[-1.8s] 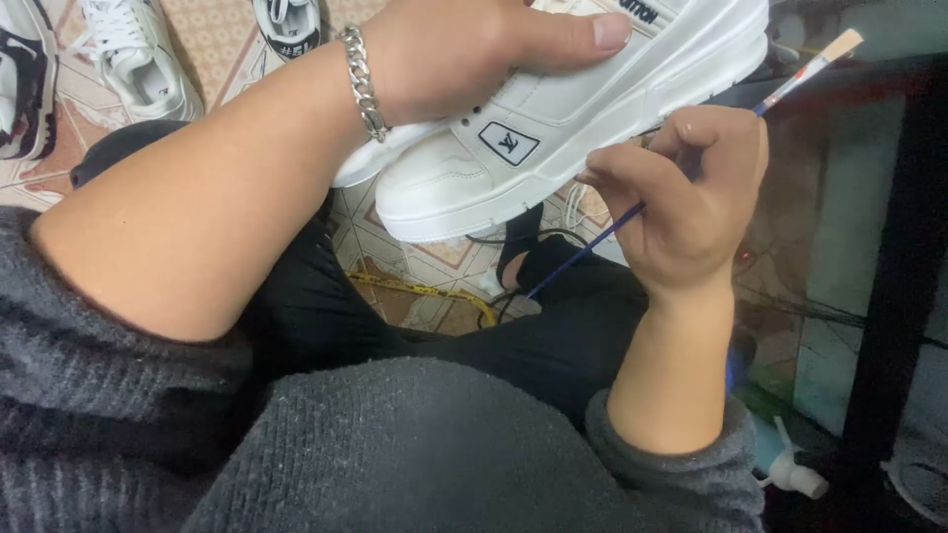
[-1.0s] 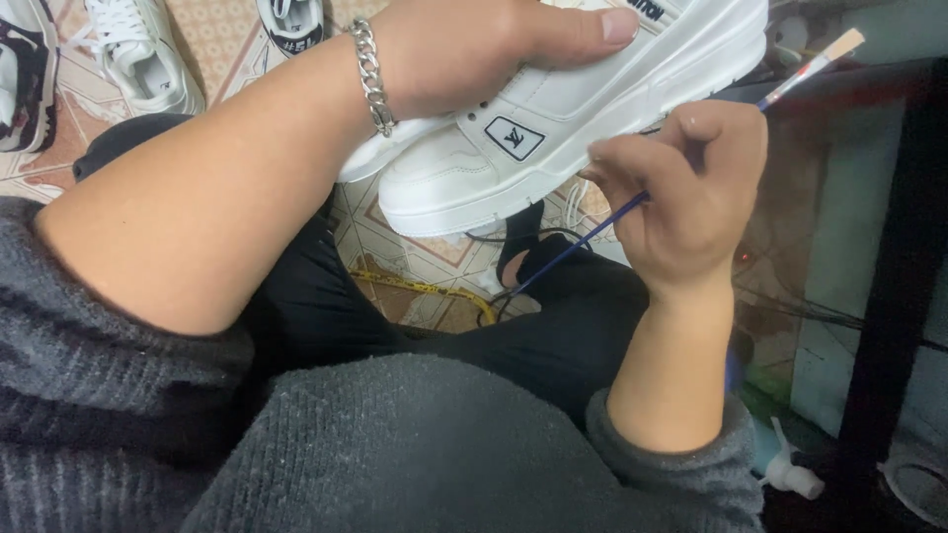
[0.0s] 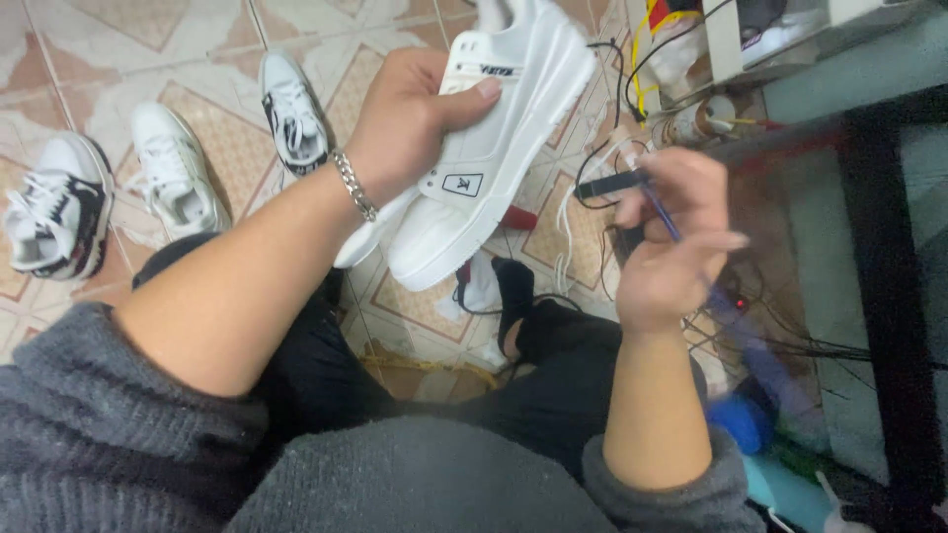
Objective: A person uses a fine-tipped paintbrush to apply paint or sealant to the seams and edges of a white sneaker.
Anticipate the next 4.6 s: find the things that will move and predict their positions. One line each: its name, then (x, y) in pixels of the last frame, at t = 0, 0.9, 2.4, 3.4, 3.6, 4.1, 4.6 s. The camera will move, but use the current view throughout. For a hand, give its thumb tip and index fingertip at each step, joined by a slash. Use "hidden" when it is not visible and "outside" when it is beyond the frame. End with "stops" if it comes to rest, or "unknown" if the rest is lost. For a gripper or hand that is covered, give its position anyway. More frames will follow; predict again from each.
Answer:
white unlaced sneaker: (493, 148) (499, 149) (500, 165) (486, 126) (464, 132) (469, 163) (480, 183)
blue-handled paintbrush: (681, 244) (704, 215) (729, 241) (823, 252) (912, 314) outside outside
left hand: (501, 93)/(473, 122) (504, 115)/(503, 125) (506, 129)/(504, 137) (488, 86)/(482, 85) (452, 99)/(438, 60) (462, 133)/(466, 81) (479, 151)/(482, 124)
right hand: (735, 240)/(643, 168) (586, 183)/(620, 203) (601, 182)/(622, 213) (726, 173)/(770, 170) (840, 200)/(894, 214) outside outside

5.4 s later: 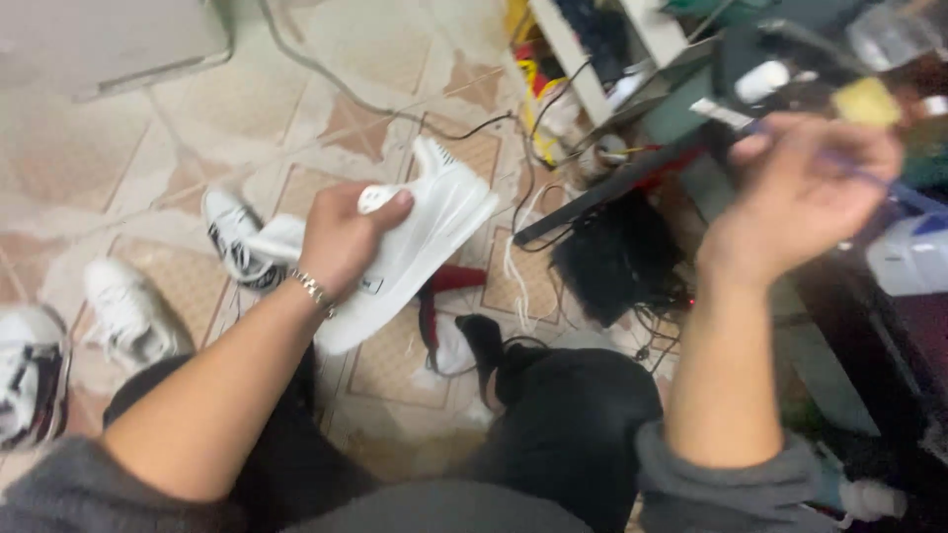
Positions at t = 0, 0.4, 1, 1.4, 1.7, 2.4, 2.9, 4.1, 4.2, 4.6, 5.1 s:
blue-handled paintbrush: (837, 163) (600, 262) (576, 265) (577, 273) (581, 277) (576, 287) (577, 285) (577, 299) (563, 305) stops
left hand: (410, 198)/(399, 217) (400, 185)/(377, 214) (405, 188)/(386, 212) (406, 189)/(391, 211) (410, 191)/(385, 219) (412, 190)/(386, 218) (414, 190)/(383, 219) (417, 193)/(379, 223) (415, 194)/(386, 221) (414, 190)/(376, 222) (407, 187)/(383, 215)
right hand: (815, 117)/(845, 134) (520, 228)/(547, 245) (491, 227)/(510, 237) (496, 228)/(514, 242) (490, 235)/(511, 250) (481, 248)/(504, 263) (486, 238)/(503, 254) (489, 242)/(498, 259) (460, 273)/(477, 285) (462, 267)/(484, 283) (467, 270)/(487, 287)

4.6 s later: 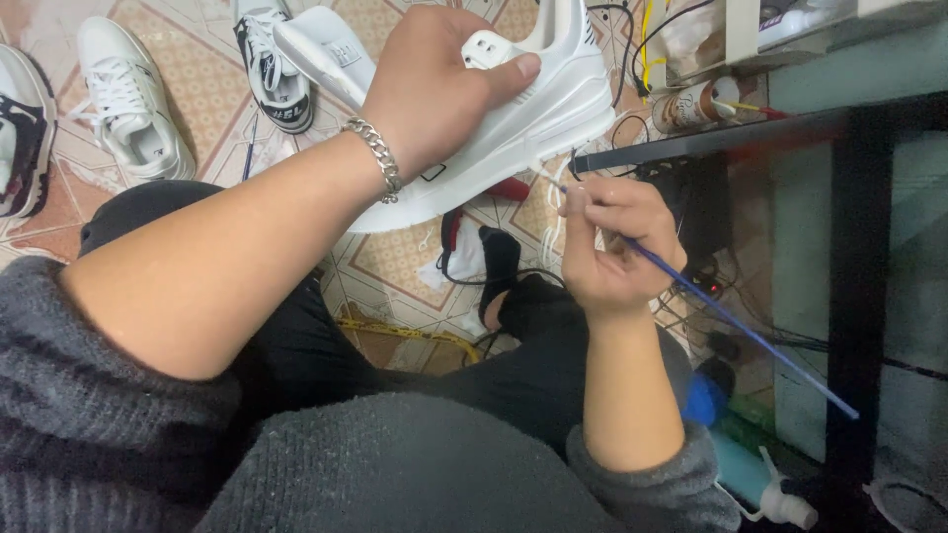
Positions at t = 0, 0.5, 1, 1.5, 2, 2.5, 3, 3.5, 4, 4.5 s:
blue-handled paintbrush: (693, 289) (692, 293) (729, 285) (687, 285) (726, 281) (645, 296) (705, 282) (719, 285) (647, 303) (720, 284)
right hand: (574, 192)/(596, 223) (579, 199)/(597, 230) (640, 171)/(652, 203) (588, 185)/(597, 213) (629, 173)/(638, 200) (565, 196)/(570, 214) (612, 168)/(611, 191) (622, 176)/(632, 201) (561, 201)/(573, 223) (637, 166)/(634, 193)

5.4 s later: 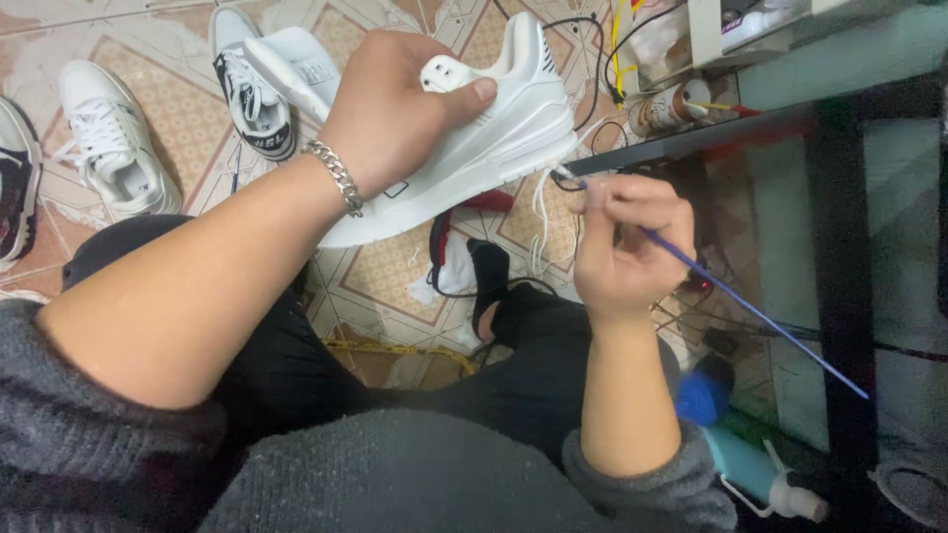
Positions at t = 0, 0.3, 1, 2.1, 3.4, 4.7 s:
white unlaced sneaker: (459, 148) (455, 145) (459, 140) (451, 170) (478, 163) (453, 144)
blue-handled paintbrush: (708, 277) (714, 266) outside outside outside (676, 277)
left hand: (492, 88)/(444, 112) (491, 86)/(449, 112) (490, 101)/(472, 74) (472, 139)/(491, 135) (495, 121)/(501, 88) (500, 79)/(435, 107)
right hand: (601, 189)/(618, 213) (608, 184)/(624, 208) outside outside outside (582, 195)/(609, 223)

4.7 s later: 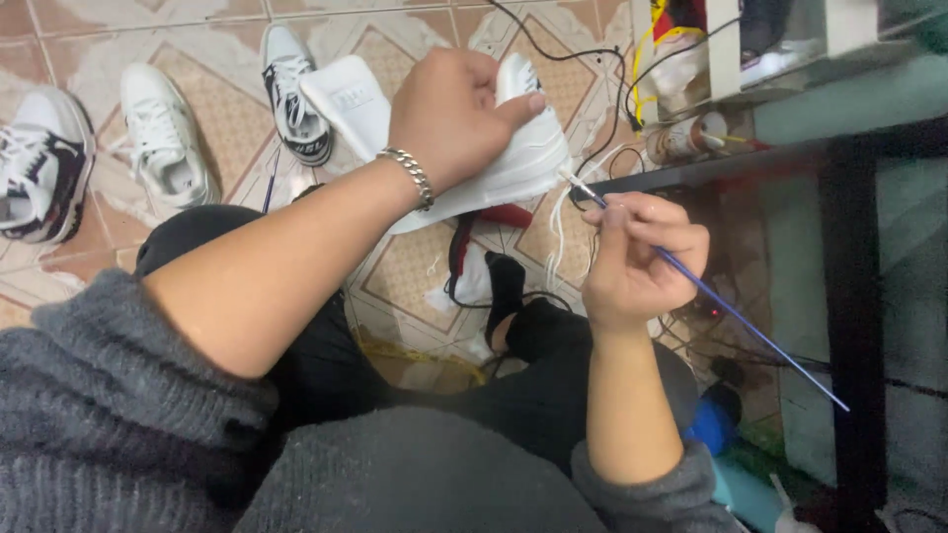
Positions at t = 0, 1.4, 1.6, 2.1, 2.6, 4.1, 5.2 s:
white unlaced sneaker: (496, 155) (499, 168) (505, 166) (517, 165) (520, 167) (510, 167) (504, 164)
blue-handled paintbrush: (704, 287) (697, 293) (715, 287) (714, 292) (706, 308) (633, 315) (707, 300)
left hand: (543, 100)/(484, 120) (547, 114)/(493, 134) (547, 117)/(486, 131) (553, 124)/(487, 131) (552, 127)/(491, 132) (550, 121)/(483, 134) (541, 112)/(484, 124)
right hand: (616, 208)/(641, 234) (594, 212)/(618, 235) (622, 205)/(639, 232) (617, 209)/(639, 237) (600, 220)/(625, 248) (561, 236)/(575, 255) (610, 214)/(630, 239)

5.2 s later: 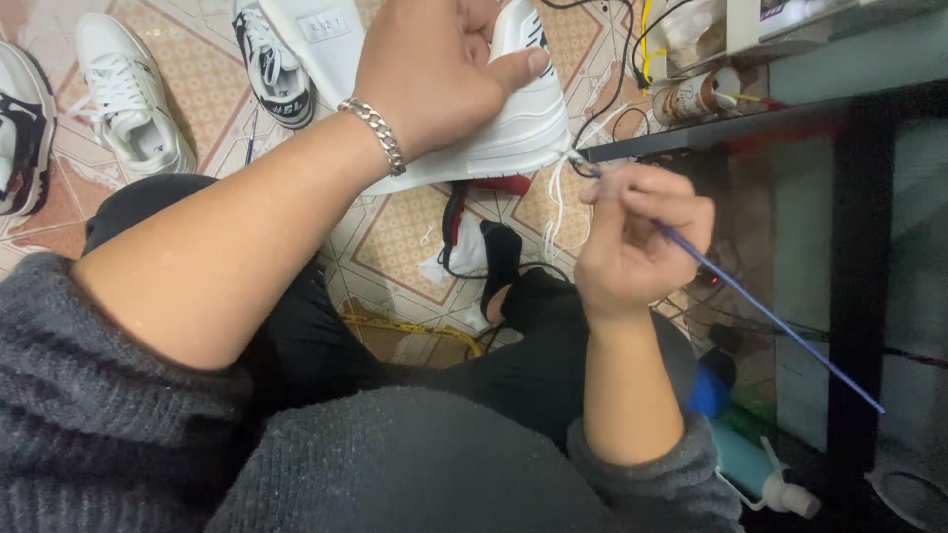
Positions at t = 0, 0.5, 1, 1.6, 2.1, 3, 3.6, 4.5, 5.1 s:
white unlaced sneaker: (496, 121) (498, 121) (497, 119) (498, 121) (491, 120) (501, 109) (504, 112) (513, 109) (512, 114)
blue-handled paintbrush: (721, 277) (706, 281) (674, 301) (621, 308) (758, 239) (738, 243) (750, 245) (735, 229) (762, 250)
left hand: (540, 59)/(473, 74) (537, 65)/(464, 72) (536, 58)/(468, 71) (538, 62)/(463, 71) (543, 54)/(467, 80) (534, 38)/(476, 62) (537, 42)/(486, 73) (543, 35)/(500, 70) (546, 52)/(504, 75)
right hand: (615, 179)/(637, 207) (581, 192)/(607, 217) (581, 187)/(593, 212) (539, 210)/(552, 230) (662, 173)/(689, 194) (615, 180)/(645, 206) (626, 169)/(653, 199) (642, 179)/(664, 206) (655, 171)/(678, 200)

